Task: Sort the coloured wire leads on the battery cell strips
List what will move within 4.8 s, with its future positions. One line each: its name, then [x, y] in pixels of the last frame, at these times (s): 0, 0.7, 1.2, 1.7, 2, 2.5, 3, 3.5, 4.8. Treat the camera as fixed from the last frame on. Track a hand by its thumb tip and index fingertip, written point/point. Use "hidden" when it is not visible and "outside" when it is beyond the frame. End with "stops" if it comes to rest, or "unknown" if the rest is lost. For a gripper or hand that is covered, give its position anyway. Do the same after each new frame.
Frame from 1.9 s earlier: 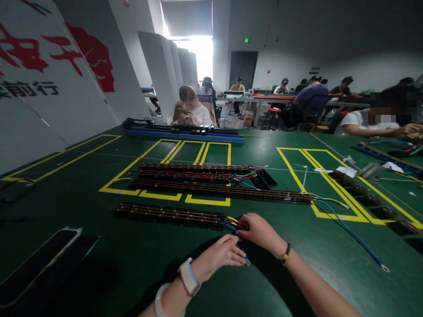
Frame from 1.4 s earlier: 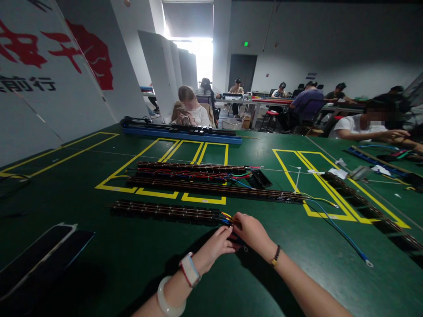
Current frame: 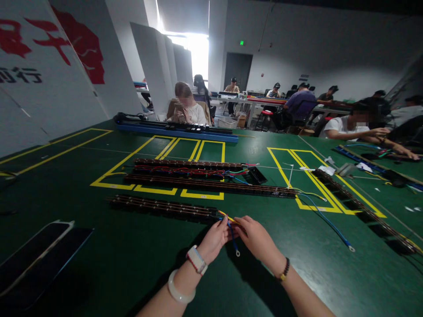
black battery cell strip with coloured wire leads: [171, 210] [170, 209] [170, 209] [169, 209] [173, 209] [177, 209] [176, 209] [176, 207] [175, 201]
left hand: [229, 217]/[233, 222] [232, 221]/[236, 224] [230, 218]/[234, 228] [229, 219]/[233, 227] [234, 221]/[235, 230] [235, 222]/[237, 231] [237, 226]/[239, 229] [237, 226]/[239, 231] [226, 210]/[228, 216]
right hand: [238, 227]/[233, 222] [242, 228]/[234, 225] [242, 213]/[241, 214] [238, 209]/[238, 208] [242, 238]/[232, 232] [244, 240]/[237, 238] [228, 216]/[227, 218] [212, 207]/[210, 202] [238, 198]/[237, 200]

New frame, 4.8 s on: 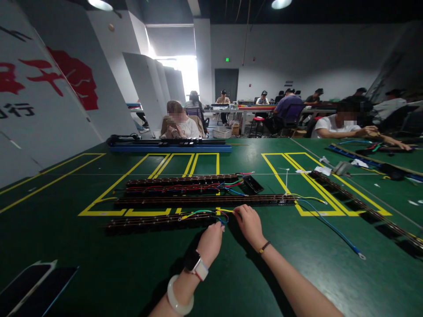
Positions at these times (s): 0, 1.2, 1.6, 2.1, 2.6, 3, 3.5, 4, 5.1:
black battery cell strip with coloured wire leads: [169, 223] [173, 213] [173, 212] [173, 213] [173, 213] [172, 213] [171, 215] stops
left hand: [224, 227]/[227, 234] [221, 222]/[221, 231] [219, 220]/[213, 211] [225, 226]/[228, 229] [224, 224]/[224, 226] [223, 223]/[223, 226] [224, 222]/[229, 224] [225, 224]/[223, 227] [225, 225]/[224, 227]
right hand: [235, 212]/[235, 213] [228, 225]/[230, 215] [229, 223]/[232, 213] [233, 218]/[233, 214] [227, 233]/[229, 222] [231, 224]/[231, 221] [229, 224]/[226, 227] stops

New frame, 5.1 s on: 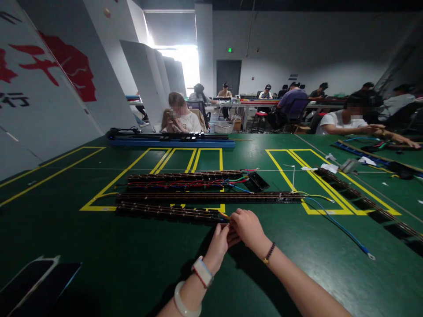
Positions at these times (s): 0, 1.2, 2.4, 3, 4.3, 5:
right hand: [233, 220]/[234, 223] [230, 232]/[226, 228] [245, 212]/[242, 209] [237, 237]/[238, 228] [198, 210]/[194, 205] [235, 217]/[235, 218]

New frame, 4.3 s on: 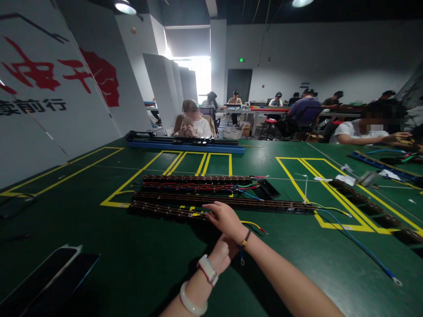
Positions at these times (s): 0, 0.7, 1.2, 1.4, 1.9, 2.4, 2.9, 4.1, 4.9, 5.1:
left hand: [238, 230]/[240, 228] [235, 231]/[239, 239] [232, 233]/[230, 243] [226, 223]/[224, 233] [225, 217]/[222, 214] [235, 228]/[234, 223] [236, 232]/[236, 237] [241, 222]/[241, 226] [239, 218]/[243, 226] [238, 218]/[243, 227]
right hand: [208, 213]/[205, 208] [244, 223]/[244, 224] [244, 221]/[244, 222] [244, 222]/[244, 222] [244, 222]/[243, 223] [243, 222]/[243, 223] [245, 233]/[243, 228] [242, 231]/[242, 231] [255, 219]/[251, 217] [253, 218]/[249, 215]

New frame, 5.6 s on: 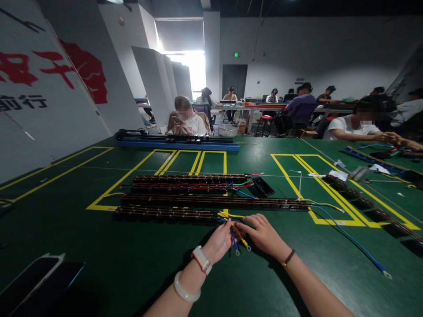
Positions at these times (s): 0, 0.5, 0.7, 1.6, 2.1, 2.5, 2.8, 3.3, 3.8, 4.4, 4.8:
left hand: [231, 217]/[239, 223] [230, 219]/[239, 224] [230, 219]/[238, 223] [233, 224]/[236, 222] [234, 223]/[240, 226] [236, 227]/[236, 227] [229, 229]/[231, 236] [224, 234]/[222, 240] [212, 217]/[208, 214] [230, 227]/[225, 221] [230, 228]/[228, 231]
right hand: [249, 229]/[237, 225] [244, 235]/[236, 233] [245, 235]/[236, 232] [199, 214]/[195, 210] [241, 214]/[238, 214] [240, 218]/[240, 219] [239, 217]/[240, 218] [239, 218]/[240, 219] [240, 219]/[240, 220] [239, 218]/[240, 221] [239, 226]/[241, 222]

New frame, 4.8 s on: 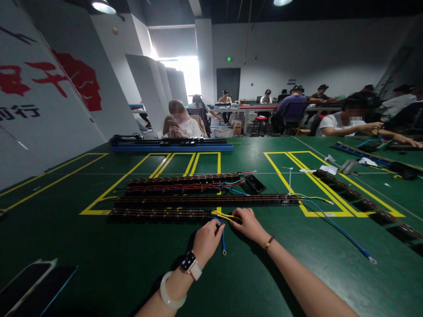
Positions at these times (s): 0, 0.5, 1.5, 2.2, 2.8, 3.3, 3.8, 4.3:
left hand: [223, 226]/[222, 229] [224, 217]/[227, 220] [221, 220]/[225, 221] [219, 216]/[222, 222] [220, 217]/[223, 221] [217, 218]/[223, 219] [215, 215]/[220, 213] [217, 216]/[220, 213]
right hand: [232, 223]/[234, 219] [236, 218]/[232, 220] [226, 241]/[223, 237] [242, 212]/[234, 211] [232, 222]/[225, 217] [235, 231]/[224, 224] [186, 207]/[185, 204] [189, 209]/[187, 208]

